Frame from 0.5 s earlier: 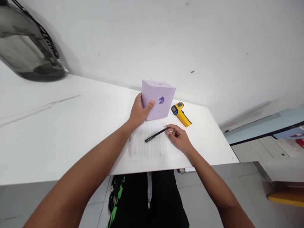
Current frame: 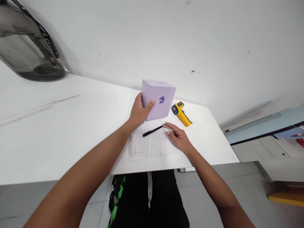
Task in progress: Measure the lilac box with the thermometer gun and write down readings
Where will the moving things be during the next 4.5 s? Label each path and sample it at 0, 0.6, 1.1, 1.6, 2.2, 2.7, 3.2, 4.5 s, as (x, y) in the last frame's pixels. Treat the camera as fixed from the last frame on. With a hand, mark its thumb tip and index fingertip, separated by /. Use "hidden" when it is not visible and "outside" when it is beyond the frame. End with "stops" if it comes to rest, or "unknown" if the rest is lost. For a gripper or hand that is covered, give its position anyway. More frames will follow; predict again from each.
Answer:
yellow thermometer gun: (181, 113) (181, 113) (181, 113) (179, 112) (184, 106) (167, 113) (166, 114) (181, 107)
right hand: (165, 132)/(162, 123) (165, 132)/(163, 122) (162, 138)/(156, 127) (175, 118)/(179, 112) (178, 108)/(177, 106) (157, 118)/(161, 120) (157, 118)/(159, 120) (171, 108)/(175, 111)

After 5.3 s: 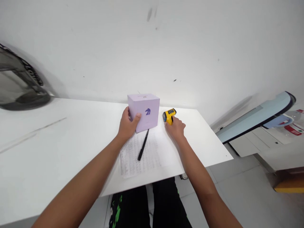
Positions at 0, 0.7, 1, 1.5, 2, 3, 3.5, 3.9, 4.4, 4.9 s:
black pen: (143, 145) (143, 145) (143, 149) (174, 146) (173, 142) (173, 142) (173, 142) (173, 142) (173, 148) (149, 145)
left hand: (141, 112)/(134, 107) (140, 111)/(129, 106) (142, 112)/(126, 105) (143, 114)/(133, 107) (143, 114)/(133, 107) (144, 114)/(134, 107) (144, 114)/(134, 107) (143, 114)/(134, 107) (142, 112)/(133, 107) (142, 110)/(136, 108)
right hand: (167, 123)/(168, 120) (153, 137)/(145, 136) (156, 141)/(150, 142) (160, 140)/(162, 147) (157, 141)/(165, 149) (158, 141)/(165, 149) (158, 141)/(166, 149) (158, 141)/(167, 149) (157, 138)/(160, 143) (157, 138)/(151, 132)

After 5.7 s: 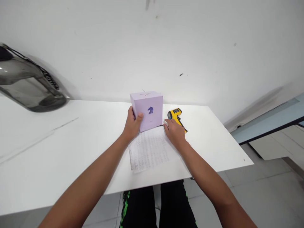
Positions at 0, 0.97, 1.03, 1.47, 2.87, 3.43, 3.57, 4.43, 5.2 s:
yellow thermometer gun: (176, 118) (177, 114) (176, 115) (160, 125) (171, 120) (170, 120) (170, 120) (170, 120) (180, 110)
right hand: (166, 124)/(164, 121) (169, 119)/(170, 117) (165, 122)/(168, 121) (152, 138)/(159, 134) (159, 130)/(166, 123) (160, 128)/(168, 124) (160, 128)/(168, 124) (160, 128)/(169, 125) (176, 114)/(180, 110)

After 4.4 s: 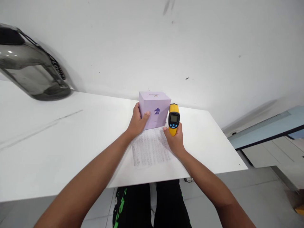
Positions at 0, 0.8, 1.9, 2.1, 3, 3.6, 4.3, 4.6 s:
lilac box: (154, 110) (154, 110) (143, 105) (150, 106) stops
yellow thermometer gun: (174, 120) (184, 112) (179, 121) stops
black pen: hidden hidden (168, 116) (220, 105) (187, 141) (185, 138) stops
left hand: (149, 111)/(142, 101) (150, 111)/(142, 101) (144, 107)/(129, 98) (150, 112)/(135, 99) (150, 111)/(138, 98) (149, 112)/(136, 97) unknown
right hand: (164, 127)/(172, 126) (180, 115)/(182, 113) (181, 119)/(180, 121) (209, 117)/(205, 122) (170, 135)/(168, 146) (165, 139)/(176, 146) stops

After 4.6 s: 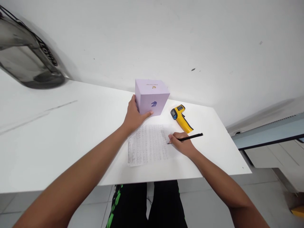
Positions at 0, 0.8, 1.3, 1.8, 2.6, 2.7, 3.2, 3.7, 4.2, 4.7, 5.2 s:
yellow thermometer gun: (181, 118) (181, 118) (178, 115) (178, 107) (163, 117) (163, 117) (163, 117) (173, 113) (175, 111) (186, 107) (181, 114)
black pen: (186, 138) (190, 140) (162, 153) stops
left hand: (152, 113)/(138, 92) (152, 112)/(140, 92) (153, 110)/(140, 93) (152, 106)/(140, 93) (154, 110)/(141, 95) (154, 110)/(141, 95) (154, 110)/(141, 94) (153, 108)/(139, 94) stops
right hand: (165, 135)/(177, 144) (171, 128)/(172, 136) (175, 124)/(176, 117) (166, 114)/(170, 113) (150, 123)/(157, 124) (151, 123)/(157, 123) (150, 123)/(157, 124) (160, 115)/(166, 117) (160, 115)/(168, 116) (177, 114)/(185, 108) (177, 121)/(179, 115)

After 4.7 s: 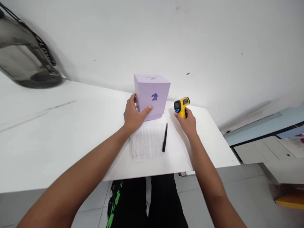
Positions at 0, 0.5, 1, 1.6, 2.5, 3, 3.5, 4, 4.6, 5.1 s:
yellow thermometer gun: (182, 108) (177, 114) (180, 118) (180, 118) (180, 118) (180, 118) (180, 118) (180, 118) (177, 116) (189, 106)
black pen: (165, 137) (165, 137) (160, 150) (186, 138) (185, 137) (185, 137) (185, 137) (169, 142) (155, 140) (155, 140)
left hand: (151, 106)/(137, 93) (151, 107)/(137, 94) (151, 107)/(136, 93) (151, 109)/(137, 93) (151, 109)/(137, 93) (152, 109)/(137, 93) (152, 109)/(138, 93) (152, 109)/(137, 94) (150, 109)/(137, 95) (144, 104)/(134, 96)
right hand: (174, 114)/(181, 109) (174, 120)/(175, 115) (164, 136)/(161, 136) (166, 135)/(172, 145) (165, 137)/(172, 146) (166, 136)/(171, 145) (166, 136)/(172, 145) (165, 133)/(162, 131) (174, 121)/(180, 114) (171, 112)/(171, 113)

